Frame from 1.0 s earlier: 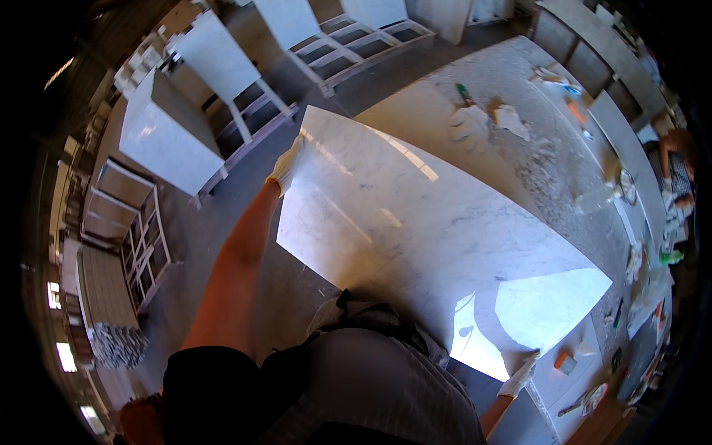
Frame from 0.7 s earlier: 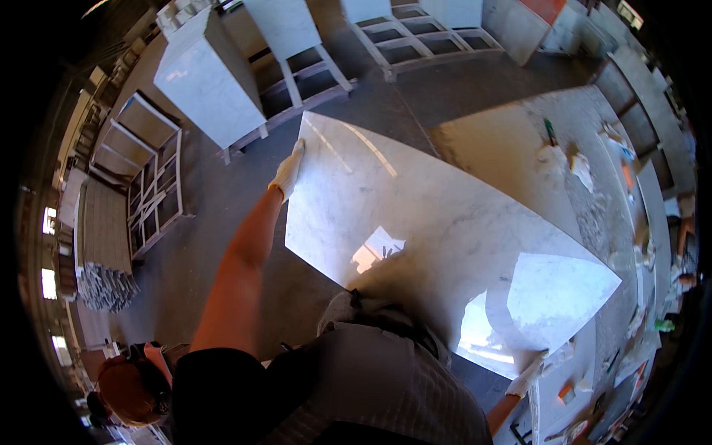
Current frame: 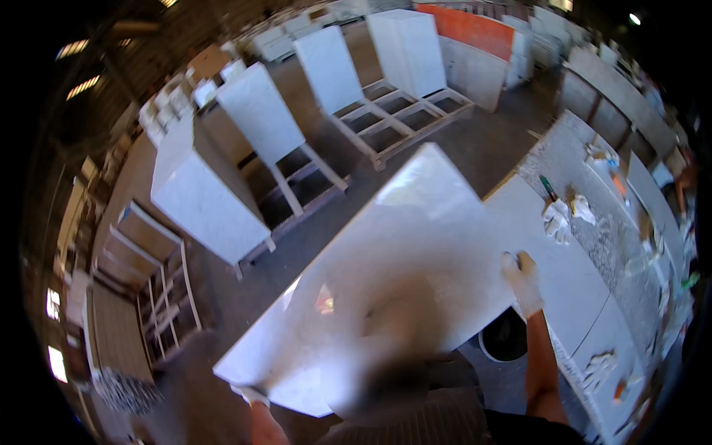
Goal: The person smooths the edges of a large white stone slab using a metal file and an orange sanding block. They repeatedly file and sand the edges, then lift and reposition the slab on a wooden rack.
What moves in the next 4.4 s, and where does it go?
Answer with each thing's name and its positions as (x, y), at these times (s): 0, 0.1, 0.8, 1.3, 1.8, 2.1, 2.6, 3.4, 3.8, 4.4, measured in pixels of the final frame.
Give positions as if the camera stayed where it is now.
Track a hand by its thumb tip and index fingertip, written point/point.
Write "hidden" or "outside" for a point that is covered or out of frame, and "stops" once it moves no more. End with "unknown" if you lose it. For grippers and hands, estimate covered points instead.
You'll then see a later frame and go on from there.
large white marble slab: (384, 291) (352, 286) (319, 224) (332, 181) (375, 146) (396, 122) (422, 94) (451, 75) (447, 60) (434, 65)
left hand: (231, 378)/(243, 364) (233, 389)/(243, 373) (210, 366)/(213, 354) (200, 244)/(210, 243) (235, 180)/(243, 182) (260, 145)/(266, 148) (309, 93)/(312, 96) (351, 65)/(353, 69) (365, 48)/(370, 50) (373, 25)/(373, 28)
right hand: (503, 255)/(508, 267) (471, 237)/(479, 246) (406, 138)/(407, 154) (454, 142)/(447, 153) (495, 136)/(493, 141) (507, 119)/(508, 124) (524, 113)/(525, 117) (527, 93)/(525, 98) (517, 77)/(516, 82) (468, 97)/(467, 102)

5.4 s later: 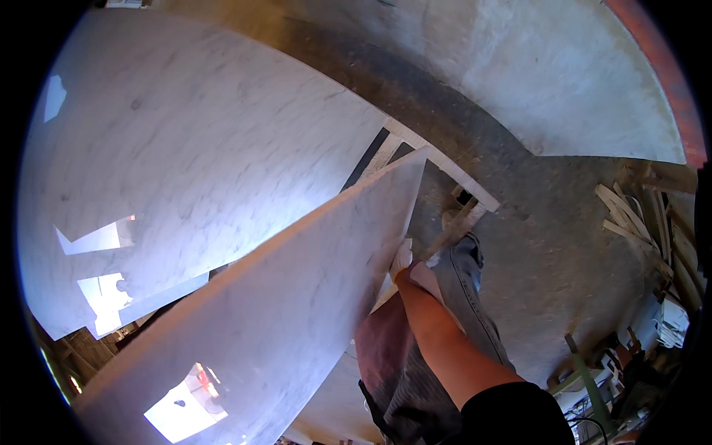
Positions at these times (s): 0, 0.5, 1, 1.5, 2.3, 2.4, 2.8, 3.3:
large white marble slab: (273, 323) (274, 302) (245, 288) (221, 273) outside outside outside (462, 386)
left hand: (127, 399)/(129, 391) (117, 384)/(118, 375) (112, 378)/(111, 370) (103, 382)/(98, 370) unknown
right hand: (409, 232)/(392, 226) (398, 229)/(384, 223) (393, 227)/(383, 222) (396, 227)/(387, 223) (698, 165)/(495, 326) unknown

